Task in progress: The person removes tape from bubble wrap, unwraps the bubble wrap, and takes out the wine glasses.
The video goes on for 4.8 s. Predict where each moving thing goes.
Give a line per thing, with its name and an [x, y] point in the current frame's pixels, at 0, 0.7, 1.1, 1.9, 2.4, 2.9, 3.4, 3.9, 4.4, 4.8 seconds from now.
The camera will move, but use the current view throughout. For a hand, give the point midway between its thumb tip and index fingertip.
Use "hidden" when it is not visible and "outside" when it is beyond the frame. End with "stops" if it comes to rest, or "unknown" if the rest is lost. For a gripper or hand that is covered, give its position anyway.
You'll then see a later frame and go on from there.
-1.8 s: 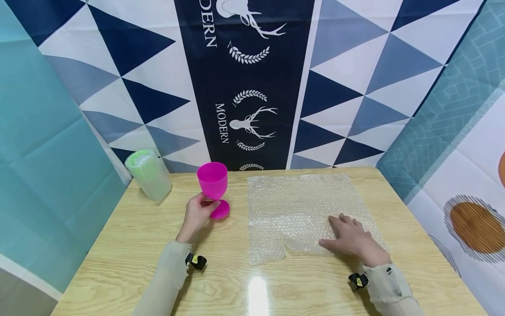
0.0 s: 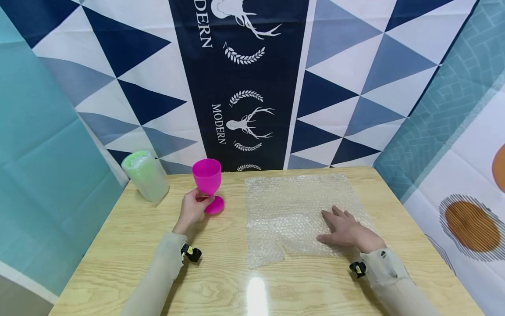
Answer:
pink plastic wine glass: [208, 183] [210, 180] [212, 180] [212, 177] [211, 175] stops
left hand: [221, 195] [223, 192] [222, 190] [223, 188] [221, 185] stops

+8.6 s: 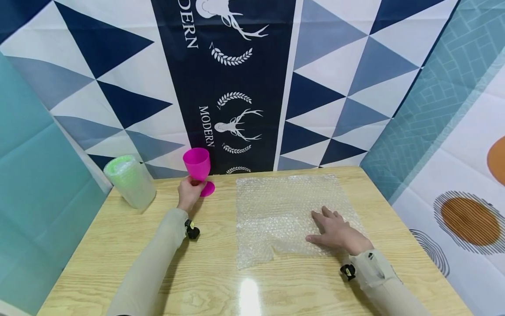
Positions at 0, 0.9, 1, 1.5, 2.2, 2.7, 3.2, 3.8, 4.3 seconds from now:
left hand: [212, 181] [213, 180] [213, 180] [212, 179] [206, 180] [200, 189] [197, 205] [216, 224] [240, 238]

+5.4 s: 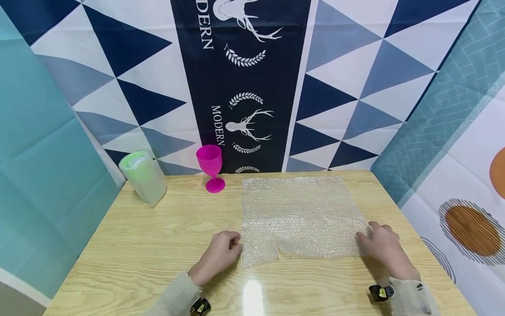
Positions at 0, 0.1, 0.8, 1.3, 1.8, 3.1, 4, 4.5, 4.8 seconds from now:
clear bubble wrap sheet: [302, 217] [302, 217] [303, 217] [309, 212] [314, 208] [321, 208] [327, 208] stops
left hand: [246, 246] [246, 247] [254, 252] [260, 245] [265, 240] [274, 239] [280, 240] stops
right hand: [374, 228] [376, 233] [373, 240] [379, 236] [385, 233] [394, 232] [401, 233] stops

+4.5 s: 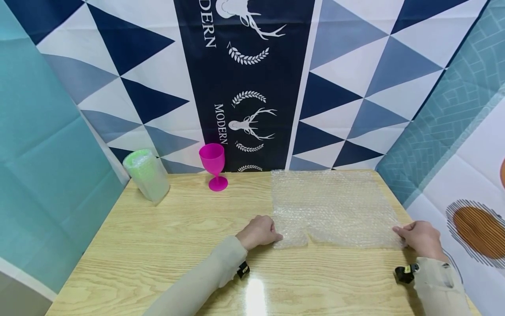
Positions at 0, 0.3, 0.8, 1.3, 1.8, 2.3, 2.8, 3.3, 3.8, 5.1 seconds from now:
left hand: [285, 240] [286, 239] [288, 238] [289, 238] [290, 238] [286, 238] [270, 232] [256, 218] [239, 211] [206, 198]

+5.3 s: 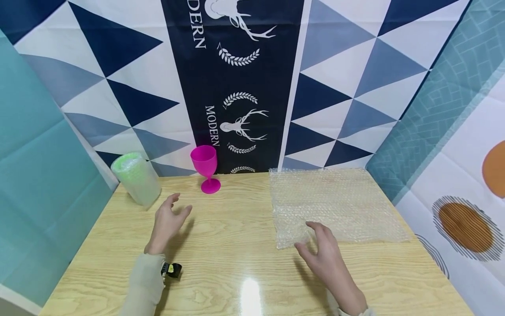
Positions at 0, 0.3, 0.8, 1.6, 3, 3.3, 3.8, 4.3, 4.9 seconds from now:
bubble-wrapped green wine glass: [137, 179] [137, 179] [137, 179] [137, 179] [142, 184] [147, 187] [175, 196] [198, 204] [209, 210]
left hand: [192, 199] [180, 196] [156, 192] [133, 174] [141, 172] [147, 174] [167, 183] [190, 192] [207, 200]
right hand: [310, 234] [300, 237] [286, 236] [271, 236] [268, 244] [268, 238] [272, 222] [270, 221] [266, 221]

